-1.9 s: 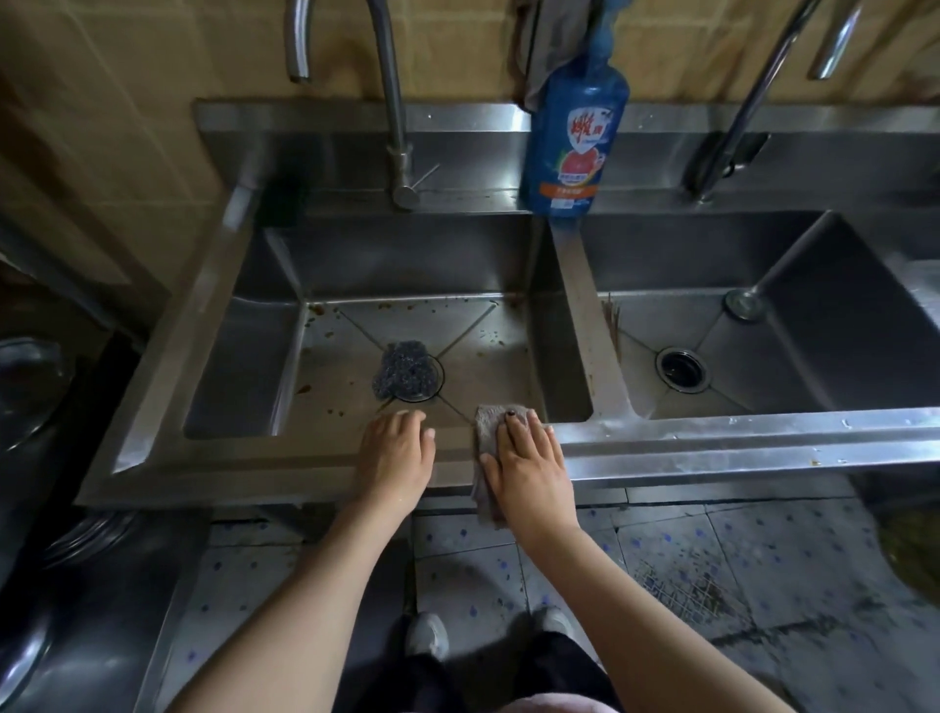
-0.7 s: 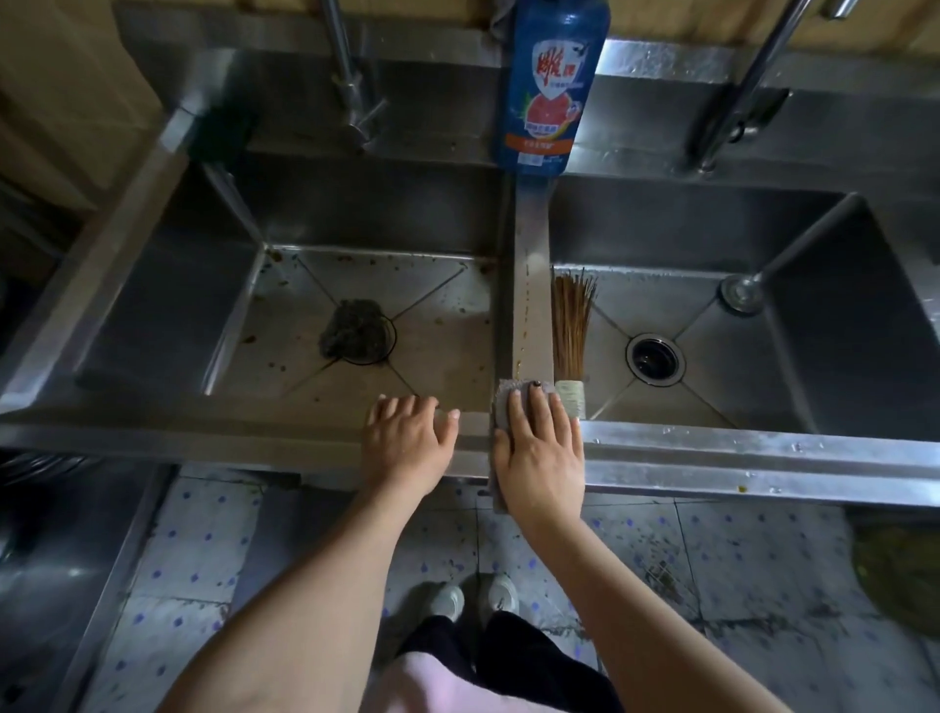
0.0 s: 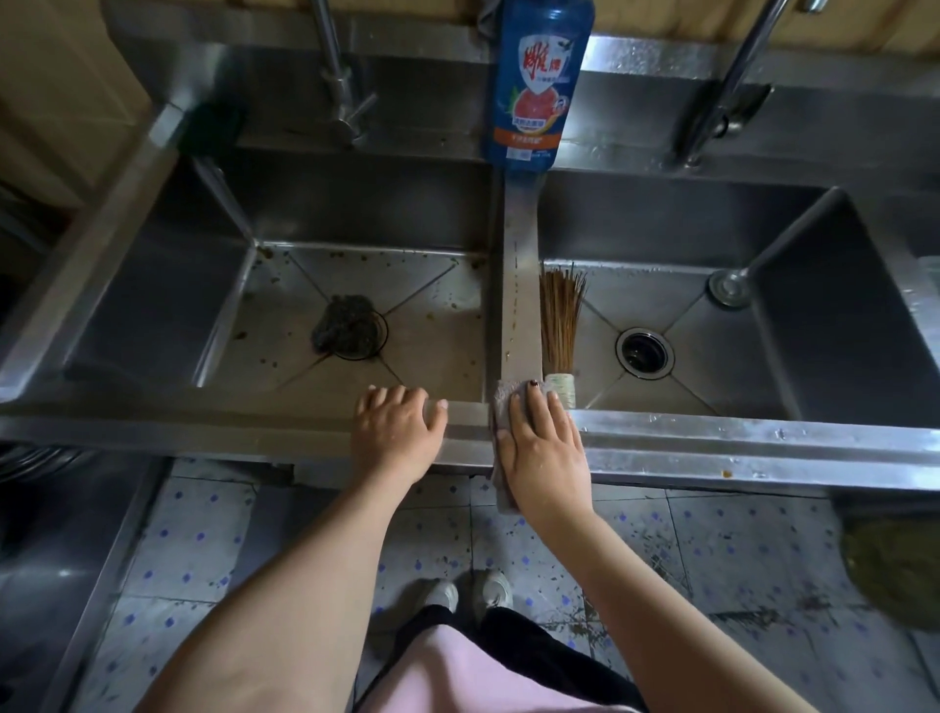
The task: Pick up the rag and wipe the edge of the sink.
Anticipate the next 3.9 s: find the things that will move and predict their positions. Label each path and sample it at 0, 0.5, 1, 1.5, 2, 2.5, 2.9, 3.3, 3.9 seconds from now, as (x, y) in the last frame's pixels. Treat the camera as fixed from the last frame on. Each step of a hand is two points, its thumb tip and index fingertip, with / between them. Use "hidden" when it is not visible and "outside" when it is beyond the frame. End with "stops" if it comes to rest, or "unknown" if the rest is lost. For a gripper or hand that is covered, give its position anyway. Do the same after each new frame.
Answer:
small gray rag: (520, 434) (519, 391) (514, 410) (516, 417) (517, 396) (515, 396) (527, 418) (536, 357) (515, 313)
left hand: (439, 399)/(422, 407) (438, 402)/(419, 414) (435, 401)/(418, 416) (435, 401)/(420, 414) (438, 401)/(419, 415) (441, 405)/(418, 410) (444, 396)/(425, 402) (443, 363)/(431, 388) (516, 348)/(517, 346)
right hand: (505, 425)/(516, 387) (503, 380)/(514, 342) (497, 400)/(504, 357) (505, 414)/(509, 365) (499, 389)/(510, 345) (496, 379)/(512, 338) (524, 392)/(520, 362) (538, 332)/(537, 310) (504, 305)/(513, 277)

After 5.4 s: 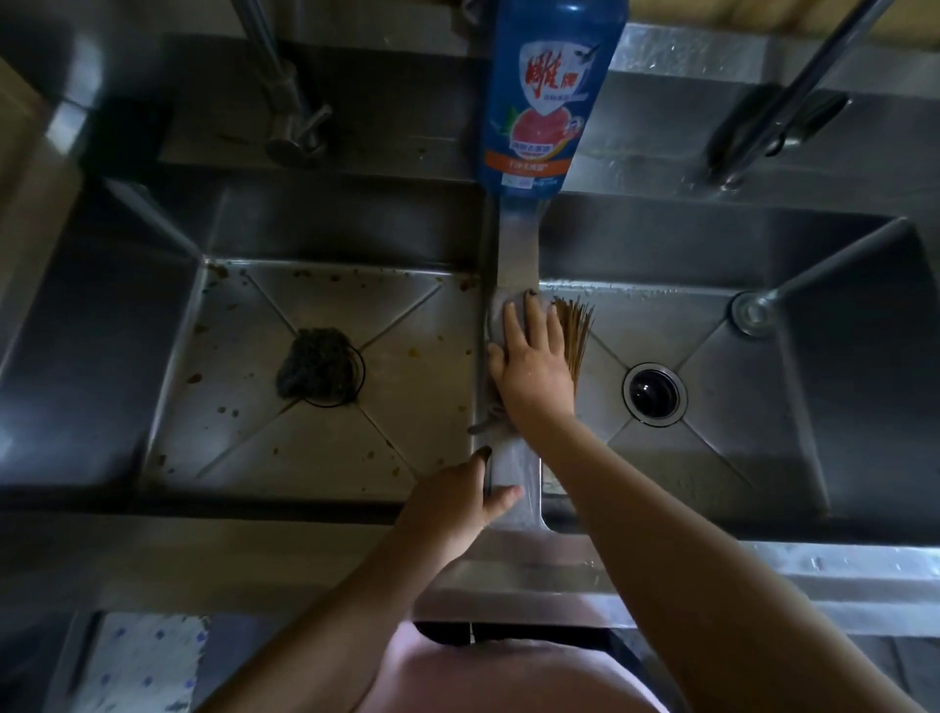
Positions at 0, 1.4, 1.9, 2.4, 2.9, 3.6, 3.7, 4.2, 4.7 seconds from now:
small gray rag: (514, 357) (511, 351) (518, 281) (515, 265) (513, 279) (517, 283) (518, 290) (495, 336) (393, 295)
left hand: (519, 478)/(483, 460) (518, 471)/(490, 421) (511, 365)/(498, 344) (513, 352)/(512, 361) (503, 349)/(497, 338) (505, 346)/(501, 344) (509, 351)/(507, 336) (432, 357)/(429, 340) (243, 338)/(250, 318)
right hand: (494, 340)/(510, 300) (509, 334)/(512, 300) (526, 259)/(529, 230) (506, 263)/(517, 216) (506, 267)/(520, 231) (507, 267)/(524, 231) (517, 276)/(532, 240) (493, 323)/(497, 282) (381, 289)/(397, 231)

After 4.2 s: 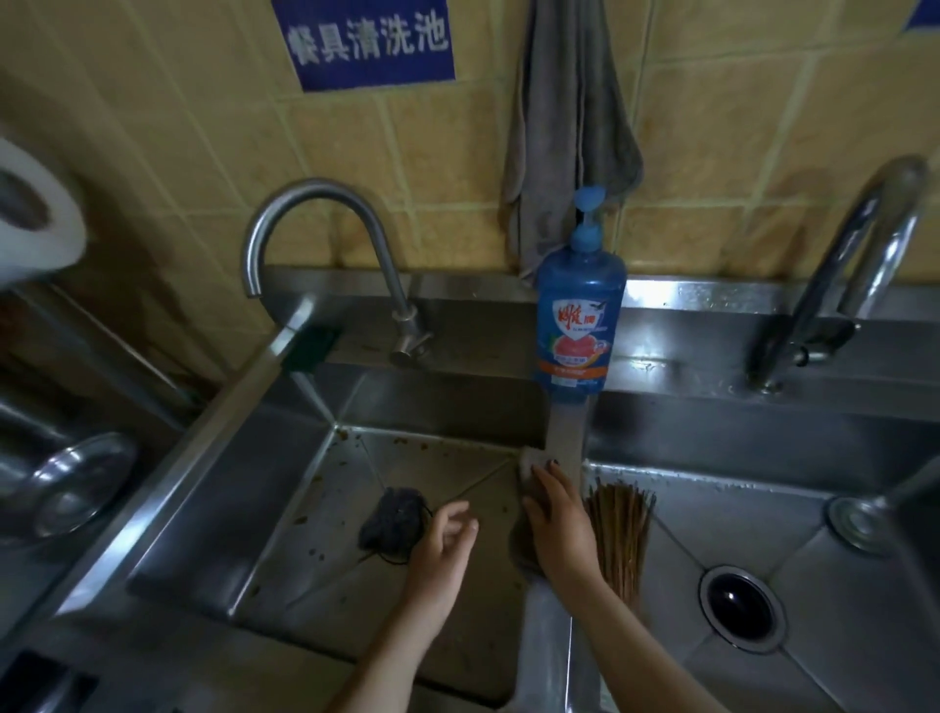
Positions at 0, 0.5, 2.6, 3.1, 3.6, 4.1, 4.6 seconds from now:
small gray rag: (532, 506) (443, 462) (325, 344) (335, 353) (370, 356) (339, 350) (385, 359)
left hand: (473, 517)/(475, 503) (339, 482)/(346, 469) (303, 354)/(318, 343) stops
right hand: (529, 494)/(536, 460) (435, 456)/(452, 416) (317, 345)/(331, 326) (327, 351)/(339, 333) (362, 351)/(383, 338) (328, 349)/(342, 334) (378, 358)/(398, 342)

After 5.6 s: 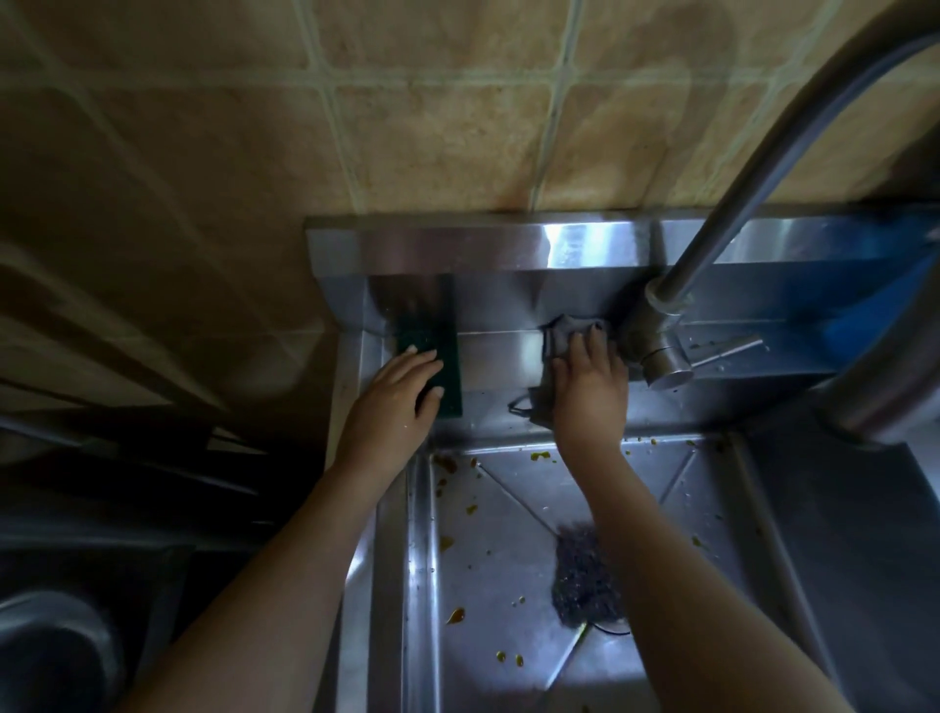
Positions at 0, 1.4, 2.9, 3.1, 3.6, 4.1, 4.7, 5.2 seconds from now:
small gray rag: (570, 365) (593, 475) outside outside outside (831, 434) (709, 368) (690, 367)
left hand: (435, 386)/(437, 357) (451, 439)/(449, 412) outside outside (915, 506)/(923, 477) (760, 431)/(752, 403) (688, 419)/(676, 375) (666, 423)/(661, 367)
right hand: (562, 359)/(577, 334) (610, 452)/(616, 406) outside outside outside (855, 422)/(835, 381) (725, 367)/(717, 337) (683, 373)/(670, 342)

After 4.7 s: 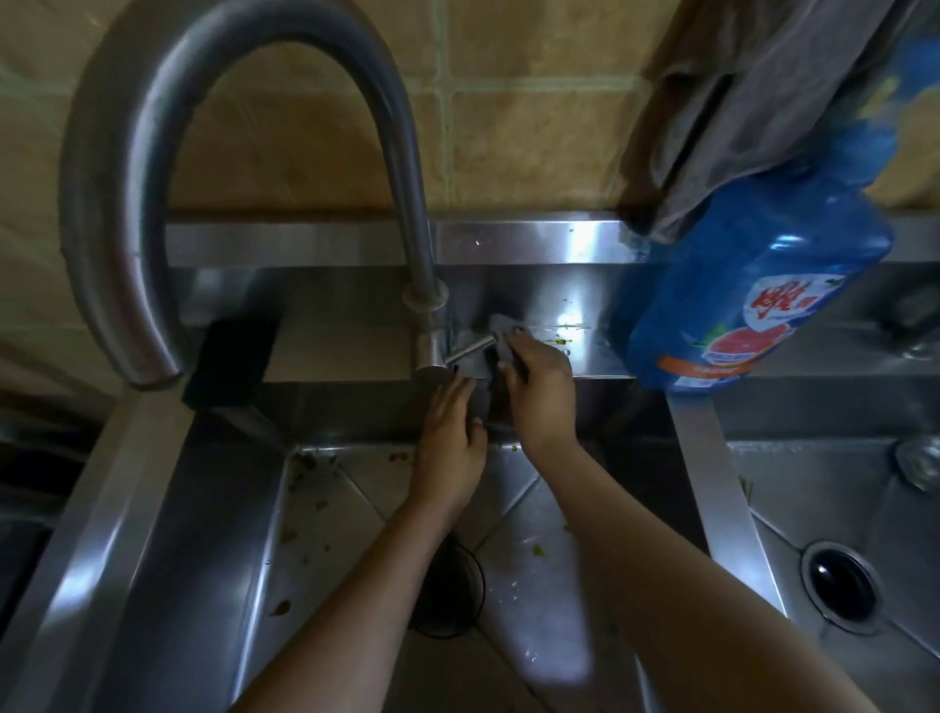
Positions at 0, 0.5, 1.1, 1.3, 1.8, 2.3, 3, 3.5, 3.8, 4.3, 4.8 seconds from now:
small gray rag: (499, 368) (491, 368) (537, 362) (561, 367) (522, 361) (585, 364) (584, 362) (495, 361) (522, 356) (584, 363) (562, 391)
left hand: (474, 417)/(470, 374) (459, 421)/(459, 366) (459, 424)/(459, 363) (460, 426)/(460, 363) stops
right hand: (512, 367)/(510, 338) (479, 372)/(478, 343) (528, 374)/(529, 334) (546, 380)/(553, 333) (516, 375)/(513, 331) (571, 380)/(585, 332) (571, 371)/(581, 329) (470, 363)/(467, 335) (515, 374)/(513, 324) (573, 386)/(578, 328) (564, 371)/(565, 344)

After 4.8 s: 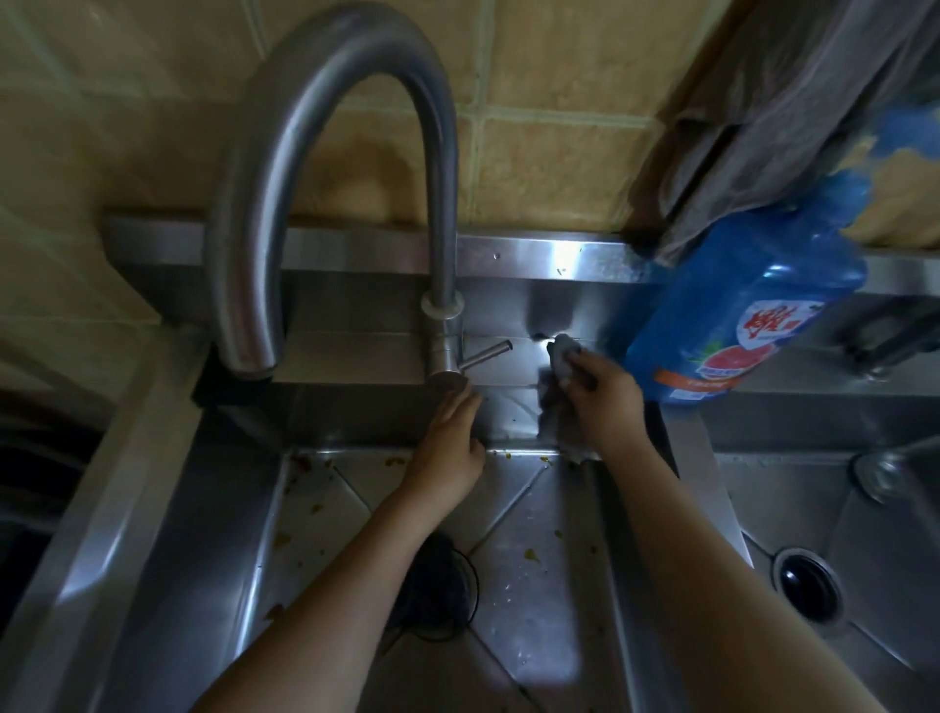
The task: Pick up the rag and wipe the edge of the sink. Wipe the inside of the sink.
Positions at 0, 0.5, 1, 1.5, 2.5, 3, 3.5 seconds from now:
small gray rag: (564, 400) (521, 482) outside outside outside (297, 694) (381, 607)
left hand: (471, 434)/(475, 382) (466, 472)/(470, 455) (464, 699)/(473, 704) unknown
right hand: (567, 380)/(568, 356) (522, 456)/(525, 412) outside/(568, 685) outside outside (282, 656)/(308, 641) (368, 588)/(390, 558)

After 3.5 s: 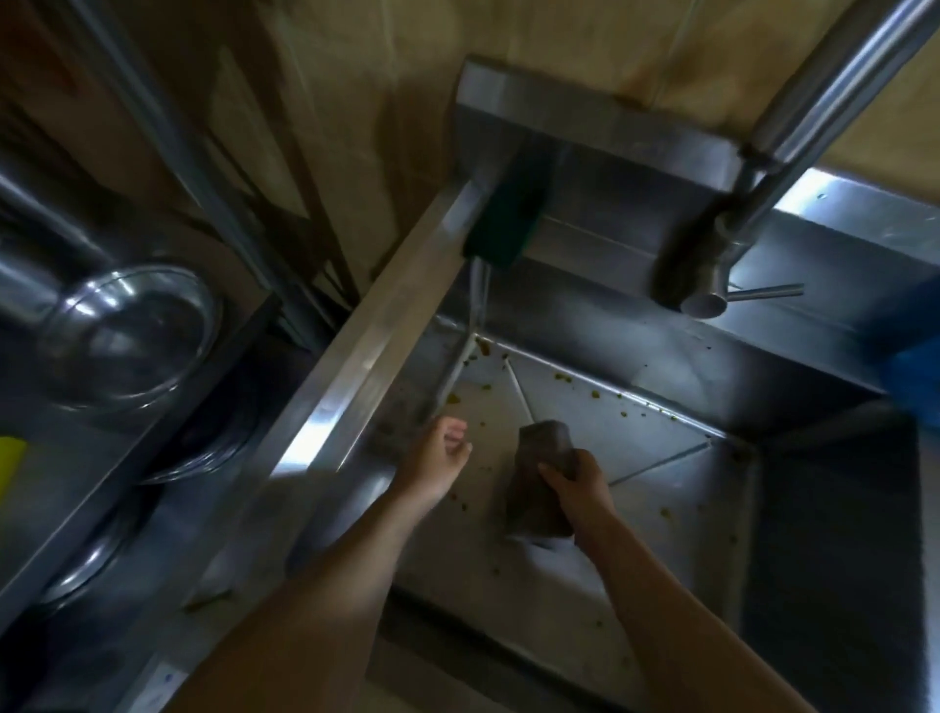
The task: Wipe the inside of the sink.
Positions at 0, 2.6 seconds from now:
small gray rag: (540, 482) (511, 421)
right hand: (538, 461)/(555, 449) (492, 416)/(511, 387)

